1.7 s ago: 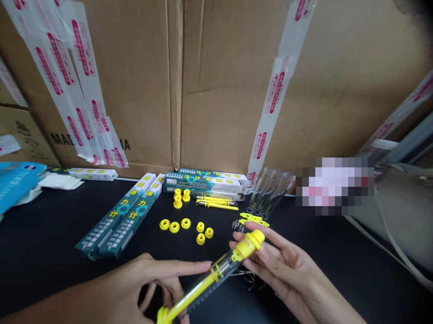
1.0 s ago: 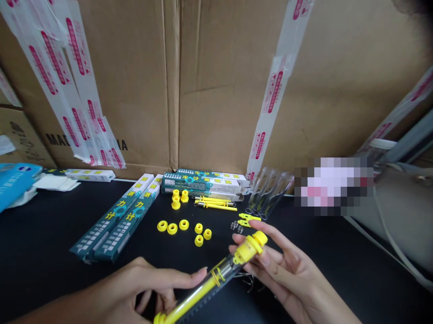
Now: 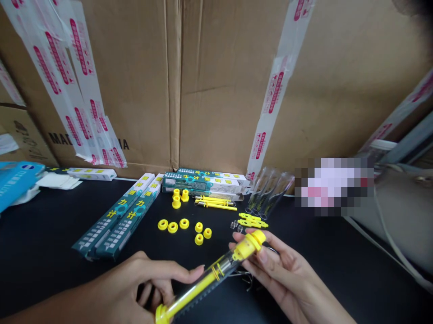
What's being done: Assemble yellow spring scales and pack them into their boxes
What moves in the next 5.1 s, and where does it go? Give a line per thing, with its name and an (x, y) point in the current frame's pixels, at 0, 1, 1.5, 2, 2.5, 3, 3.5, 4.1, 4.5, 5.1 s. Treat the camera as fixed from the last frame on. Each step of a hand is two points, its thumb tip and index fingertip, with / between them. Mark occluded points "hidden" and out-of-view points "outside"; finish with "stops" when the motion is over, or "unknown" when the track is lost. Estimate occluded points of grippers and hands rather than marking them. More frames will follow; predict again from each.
clear and yellow spring scale: (211, 276) (211, 275) (211, 277) (210, 275) (213, 274) (212, 275) (212, 278) (213, 273) (212, 259) (214, 255)
left hand: outside/(195, 273) outside/(191, 283) outside/(192, 288) unknown
right hand: (254, 243)/(249, 232) (253, 243)/(255, 242) (251, 243)/(240, 230) (256, 244)/(242, 231) (260, 247)/(244, 234) (252, 245)/(245, 226) (251, 246)/(252, 241) (252, 242)/(248, 233) (259, 231)/(253, 213) (260, 232)/(250, 220)

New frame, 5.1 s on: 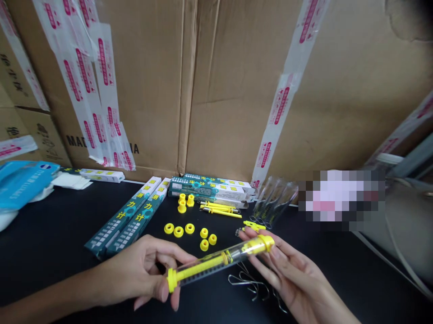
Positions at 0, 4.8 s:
clear and yellow spring scale: (221, 261) (223, 249)
left hand: (185, 297)/(199, 267) (177, 266)/(190, 245)

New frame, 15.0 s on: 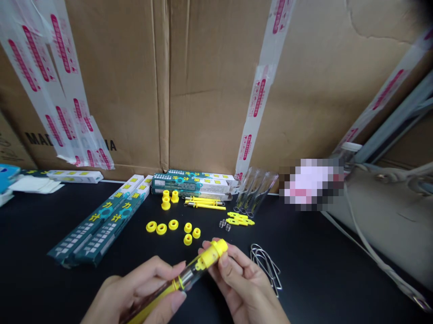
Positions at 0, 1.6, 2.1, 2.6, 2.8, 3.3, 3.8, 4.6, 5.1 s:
clear and yellow spring scale: (176, 285) (178, 282) (176, 282) (169, 294) (163, 284) (155, 275) (154, 272) (156, 286) (158, 294)
U-shaped metal wire handle: hidden hidden hidden hidden hidden (262, 261) (263, 263) (210, 280) (207, 264)
right hand: (217, 253)/(213, 243) (223, 254)/(219, 236) (224, 255)/(219, 234) (228, 239)/(216, 236) (244, 237)/(235, 238) (250, 251)/(252, 243) (266, 241)/(259, 245) (212, 267)/(211, 262) (211, 260)/(213, 243)

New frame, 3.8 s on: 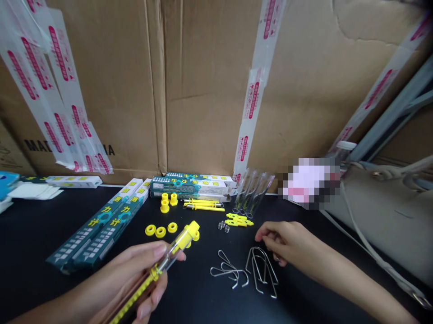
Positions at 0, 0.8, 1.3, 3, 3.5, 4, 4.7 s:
clear and yellow spring scale: (153, 275) (155, 290) (157, 298) (160, 301) (160, 303) (152, 319) outside
U-shaped metal wire handle: (262, 265) (207, 283) (205, 266) (210, 277) (210, 286) (212, 288) (210, 298)
left hand: (175, 238)/(186, 262) (192, 270)/(182, 292) (191, 269)/(186, 297) (196, 301)/(184, 315) (194, 301)/(178, 320) (199, 284)/(191, 314) (205, 305)/(176, 315)
right hand: (265, 242)/(258, 246) (209, 269)/(209, 265) (208, 262)/(211, 245) (211, 261)/(219, 276) (201, 276)/(201, 274) (204, 268)/(204, 280) (209, 286)/(199, 289)

